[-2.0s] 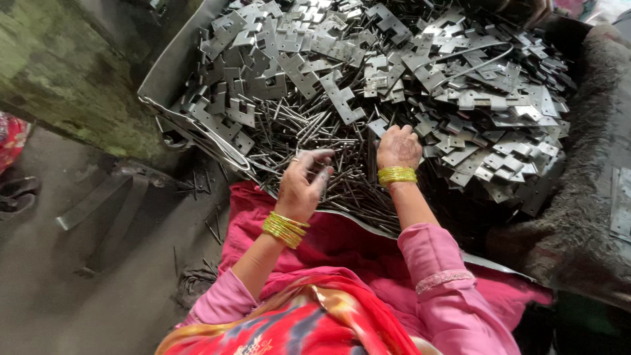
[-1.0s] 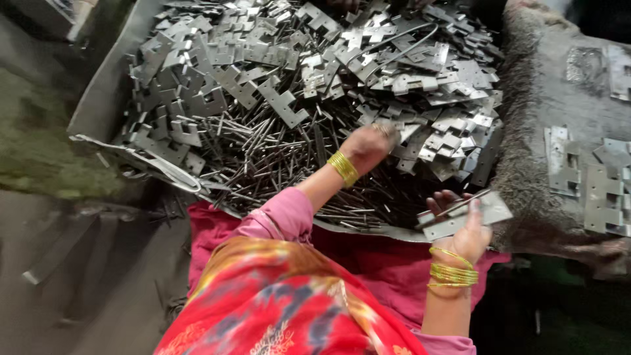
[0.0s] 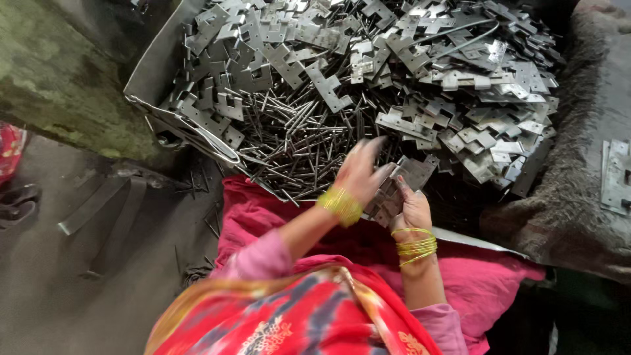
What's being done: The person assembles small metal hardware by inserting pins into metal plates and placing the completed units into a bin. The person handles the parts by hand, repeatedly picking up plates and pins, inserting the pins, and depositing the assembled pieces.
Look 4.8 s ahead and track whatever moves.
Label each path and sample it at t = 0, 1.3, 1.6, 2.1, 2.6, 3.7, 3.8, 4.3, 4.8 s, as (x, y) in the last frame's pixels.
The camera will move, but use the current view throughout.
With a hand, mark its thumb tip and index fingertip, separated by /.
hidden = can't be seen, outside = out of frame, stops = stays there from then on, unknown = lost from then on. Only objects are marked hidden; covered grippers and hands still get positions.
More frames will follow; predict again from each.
notched steel hinge plate: (327, 87) (339, 95) (418, 190) (397, 146) (410, 213) (375, 192) (380, 189) (630, 137) hidden
notched steel hinge plate: (404, 125) (404, 125) (404, 125) (404, 125) (374, 128) (371, 189) (376, 186) outside hidden
left hand: (393, 170)/(384, 144) (333, 109)/(342, 82) (382, 199)/(382, 169) (362, 142)/(363, 129) (360, 129)/(355, 125) (358, 184)/(365, 178) (348, 133)/(361, 128) (301, 72)/(304, 58) (346, 147)/(345, 132)
right hand: (401, 174)/(395, 169) (551, 139)/(550, 138) (424, 172)/(413, 157) (390, 151)/(397, 152) (410, 199)/(408, 191) (379, 201)/(374, 188) (383, 196)/(383, 190) (617, 139)/outside (437, 169)/(433, 168)

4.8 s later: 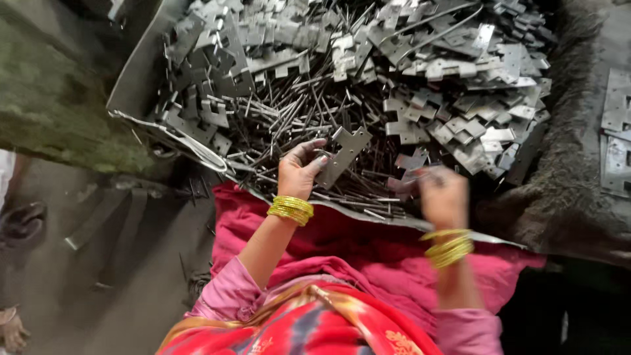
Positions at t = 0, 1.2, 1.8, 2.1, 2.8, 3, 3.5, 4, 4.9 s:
notched steel hinge plate: (342, 156) (341, 190) (341, 190) (342, 190) (375, 182) (393, 203) (392, 199) (611, 150) hidden
notched steel hinge plate: hidden (319, 115) (366, 153) (447, 182) (403, 205) (394, 209) (402, 194) (612, 156) hidden
left hand: (326, 159)/(324, 143) (292, 128)/(297, 113) (331, 188)/(327, 168) (328, 184)/(340, 179) (367, 170)/(373, 161) (397, 187)/(401, 176) (362, 210)/(362, 204) (380, 195)/(375, 167) (378, 193)/(376, 178)
right hand: (422, 175)/(418, 173) (377, 183)/(367, 174) (367, 159)/(377, 161) (449, 165)/(450, 163) (410, 191)/(405, 181) (426, 190)/(392, 180) (396, 195)/(418, 173) (603, 176)/(630, 170) (396, 191)/(405, 183)

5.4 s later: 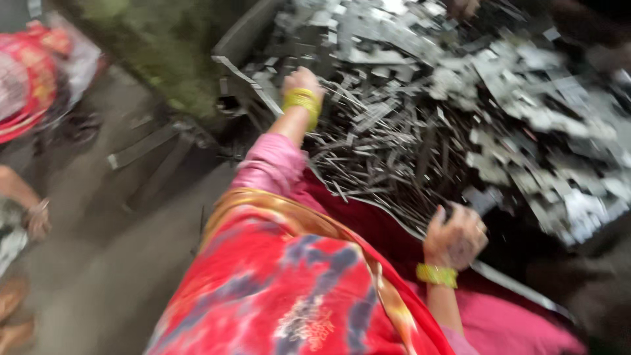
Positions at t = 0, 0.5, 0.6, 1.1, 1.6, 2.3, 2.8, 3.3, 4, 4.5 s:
notched steel hinge plate: hidden (383, 121) (435, 181) (435, 189) (495, 253) (449, 210) (428, 217) (471, 234) (577, 201) hidden
notched steel hinge plate: (483, 199) (483, 199) (483, 199) (483, 199) (480, 194) (450, 214) (425, 219) (476, 235) (592, 203) hidden
left hand: (322, 90)/(304, 79) (355, 114)/(353, 111) (403, 174)/(406, 166) (401, 185)/(400, 182) (466, 181)/(460, 175) (432, 220)/(429, 215) (336, 116)/(328, 116) (299, 124)/(282, 103) (286, 106)/(269, 75) (396, 163)/(386, 153)
right hand: (439, 207)/(451, 204) (441, 200)/(427, 188) (450, 198)/(435, 183) (439, 195)/(444, 197) (506, 236)/(507, 228) (456, 200)/(443, 190) (429, 221)/(432, 209) (479, 239)/(490, 234) (572, 194)/(583, 189) (432, 195)/(423, 187)

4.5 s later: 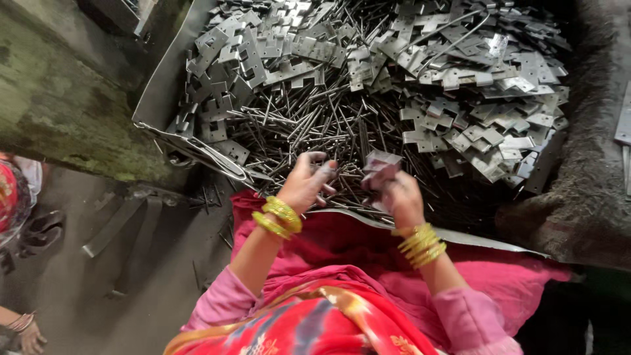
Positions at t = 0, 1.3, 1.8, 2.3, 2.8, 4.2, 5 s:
notched steel hinge plate: (381, 173) (402, 194) (381, 199) (376, 187) (606, 193) hidden hidden
notched steel hinge plate: hidden (396, 184) (377, 196) (379, 184) (621, 194) hidden hidden
notched steel hinge plate: hidden hidden hidden hidden (320, 149) (336, 194) (441, 196)
left hand: (330, 165)/(323, 158) (378, 185)/(377, 175) (367, 197)/(370, 188) (263, 87)/(262, 87) (310, 150)/(310, 146) (301, 172)/(301, 162) (304, 178)/(311, 163)
right hand: (375, 184)/(367, 178) (426, 178)/(401, 171) (397, 197)/(401, 175) (377, 201)/(384, 192) (591, 200)/(609, 206) (522, 115)/(552, 102) (383, 160)/(404, 150)

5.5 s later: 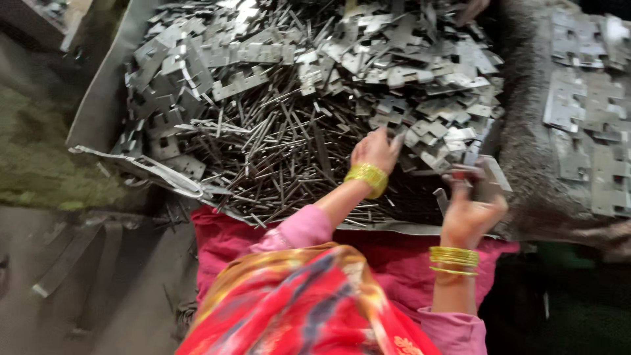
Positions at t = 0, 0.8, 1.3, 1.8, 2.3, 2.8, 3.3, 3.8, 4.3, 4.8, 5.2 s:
notched steel hinge plate: (483, 177) (354, 193) (351, 194) (430, 164) (520, 93) hidden hidden hidden hidden hidden hidden
notched steel hinge plate: (394, 136) (351, 188) (350, 194) (426, 164) (526, 92) hidden hidden hidden hidden hidden hidden
notched steel hinge plate: hidden hidden hidden hidden (232, 125) (353, 206) (356, 122) (383, 151) (422, 205) (379, 201) (372, 183)
notched steel hinge plate: hidden hidden hidden hidden hidden hidden hidden hidden (406, 147) (366, 182) (367, 179)
left hand: (403, 136)/(390, 137) (349, 232)/(345, 222) (328, 200)/(332, 194) (212, 87)/(214, 89) (218, 128)/(214, 125) (349, 195)/(351, 190) (251, 179)/(250, 169) (345, 153)/(346, 146) (406, 152)/(397, 142) (355, 181)/(352, 174) (359, 196)/(359, 194)
right hand: (459, 173)/(468, 166) (365, 177)/(343, 175) (356, 195)/(365, 173) (444, 183)/(445, 177) (520, 90)/(547, 100) (348, 218)/(345, 191) (345, 122)/(341, 123) (376, 147)/(377, 146) (427, 193)/(418, 186) (404, 181)/(383, 172) (378, 181)/(390, 162)

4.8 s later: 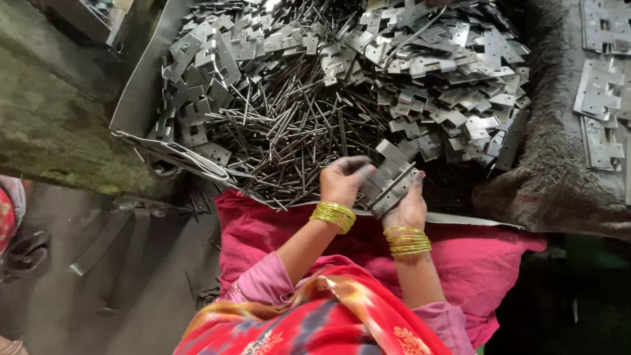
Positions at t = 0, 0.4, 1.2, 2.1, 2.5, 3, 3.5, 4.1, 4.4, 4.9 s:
notched steel hinge plate: (396, 191) (390, 172) outside hidden hidden hidden hidden hidden hidden hidden
notched steel hinge plate: (384, 172) (385, 168) outside hidden hidden hidden hidden hidden hidden hidden
long bent metal strip: (189, 160) (189, 160) (189, 160) (203, 153) (191, 167) (181, 154) (231, 157) (262, 167) (233, 157) (204, 145)
left hand: (373, 169)/(371, 163) (376, 184)/(377, 183) (372, 196)/(376, 172) (216, 155)/(218, 154) (180, 168)/(188, 177) (166, 149)/(177, 160) (241, 161)/(246, 162) (191, 157)/(162, 171) (196, 173)/(168, 180) (182, 174)/(155, 180)
right hand: (423, 172)/(402, 162) (397, 170)/(410, 152) outside (378, 182)/(391, 176) (353, 192)/(361, 183) (328, 201)/(334, 191) (323, 197)/(320, 180) (286, 150)/(284, 122) (219, 138)/(214, 118) (235, 142)/(225, 125)

